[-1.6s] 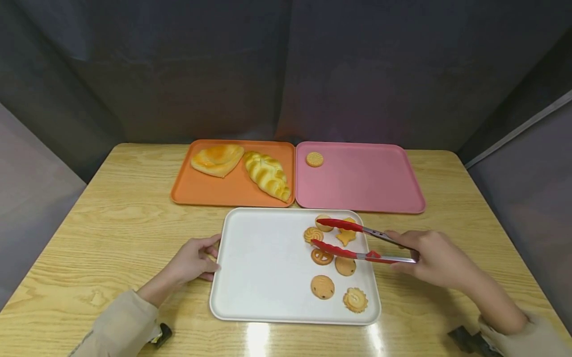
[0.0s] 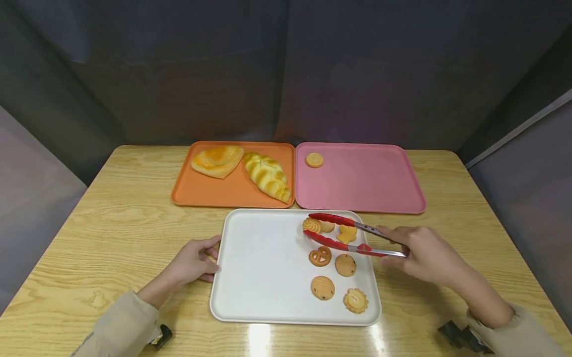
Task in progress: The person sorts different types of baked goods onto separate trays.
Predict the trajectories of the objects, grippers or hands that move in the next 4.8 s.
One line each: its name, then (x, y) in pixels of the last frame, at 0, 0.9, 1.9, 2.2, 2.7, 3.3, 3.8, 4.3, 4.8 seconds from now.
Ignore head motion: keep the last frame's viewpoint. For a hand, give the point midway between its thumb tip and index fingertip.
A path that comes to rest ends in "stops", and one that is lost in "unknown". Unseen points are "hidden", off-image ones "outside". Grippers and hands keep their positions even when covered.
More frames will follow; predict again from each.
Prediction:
red-tipped metal tongs: (357, 237) (358, 195) (349, 190) (359, 199) (372, 218) (370, 232) (364, 230) (362, 229) (367, 224)
swirl butter cookie: (311, 226) (320, 185) (314, 184) stops
right hand: (383, 243) (385, 206) (373, 202) (384, 210) (400, 226) (397, 237) (390, 236) (388, 236) (391, 228)

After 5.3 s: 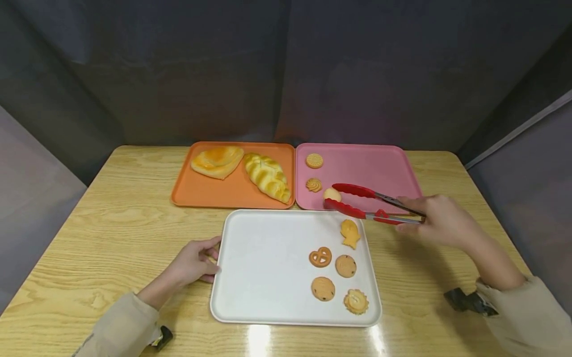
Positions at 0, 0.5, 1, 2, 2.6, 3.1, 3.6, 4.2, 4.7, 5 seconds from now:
red-tipped metal tongs: (373, 205) (378, 187) (379, 169) (365, 163) (367, 166) (376, 188) (387, 211) (388, 238) (380, 263) (376, 267)
small pale round cookie: (333, 195) (339, 176) (341, 158) (337, 154) stops
right hand: (401, 214) (406, 195) (406, 176) (388, 170) (390, 177) (401, 204) (415, 225) (419, 253) (408, 272) (405, 274)

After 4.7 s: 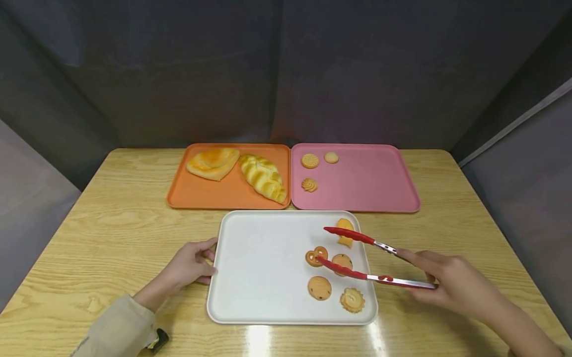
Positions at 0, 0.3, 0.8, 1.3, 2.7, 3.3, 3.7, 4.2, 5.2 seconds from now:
red-tipped metal tongs: (375, 261) (371, 265) (366, 265) (370, 260) (380, 200) (368, 185) (366, 183) (375, 192) (392, 230)
pretzel-shaped cookie: (316, 256) (316, 256) (316, 256) (319, 248) (336, 186) (334, 173) stops
right hand: (403, 269) (400, 271) (394, 272) (399, 267) (403, 212) (393, 193) (392, 192) (401, 202) (419, 244)

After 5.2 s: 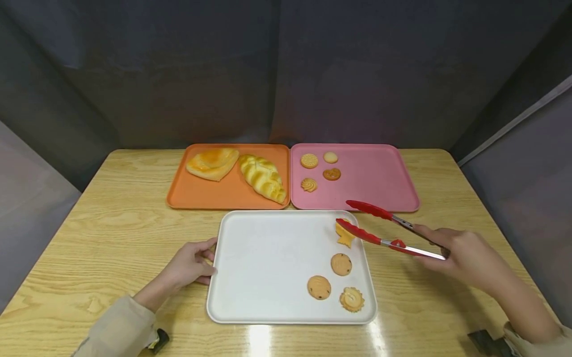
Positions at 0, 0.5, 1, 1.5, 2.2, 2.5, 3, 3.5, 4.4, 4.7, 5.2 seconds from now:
red-tipped metal tongs: (391, 230) (389, 245) (383, 246) (385, 240) (392, 212) (398, 199) (404, 179) (393, 168) (379, 165) (384, 168) (393, 185)
fish-shaped cookie: (345, 233) (345, 233) (346, 233) (347, 227) (352, 200) (359, 188) (368, 169) (361, 159) (352, 156) stops
right hand: (417, 243) (420, 258) (412, 258) (410, 253) (420, 226) (423, 214) (427, 191) (414, 176) (399, 174) (404, 178) (414, 199)

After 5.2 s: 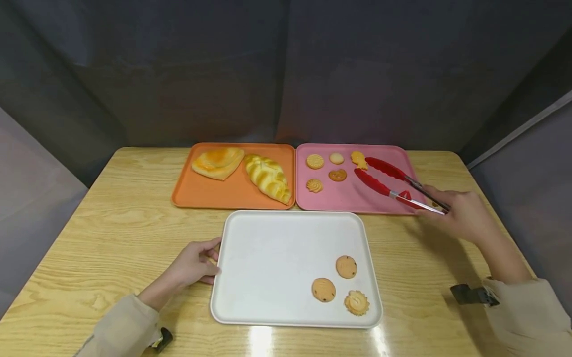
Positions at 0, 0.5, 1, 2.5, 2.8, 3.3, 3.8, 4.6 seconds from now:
red-tipped metal tongs: (400, 186) (395, 222) (390, 256) (380, 288) (385, 271) (392, 231) (392, 205) (383, 201)
round chocolate chip cookie: (324, 290) (324, 290) (324, 290) (323, 283) (328, 265) (341, 222) (345, 196) (341, 195)
right hand: (422, 201) (420, 236) (420, 266) (409, 291) (414, 278) (422, 241) (420, 217) (409, 211)

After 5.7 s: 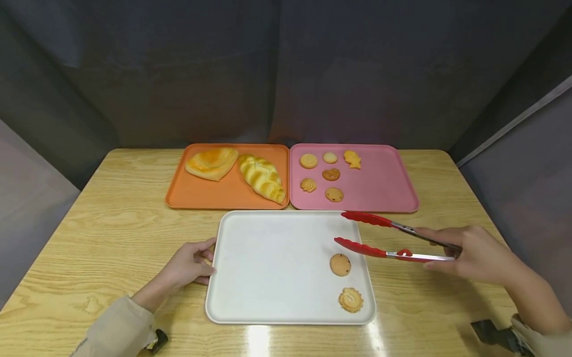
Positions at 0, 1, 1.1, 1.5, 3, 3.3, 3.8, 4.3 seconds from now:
red-tipped metal tongs: (395, 240) (396, 271) (394, 272) (393, 272) (410, 226) (412, 209) (399, 195) (390, 195)
round chocolate chip cookie: (341, 265) (341, 265) (341, 265) (340, 264) (356, 212) (362, 194) (358, 179) (350, 179)
right hand: (424, 249) (425, 277) (423, 278) (422, 279) (440, 238) (440, 222) (424, 207) (415, 205)

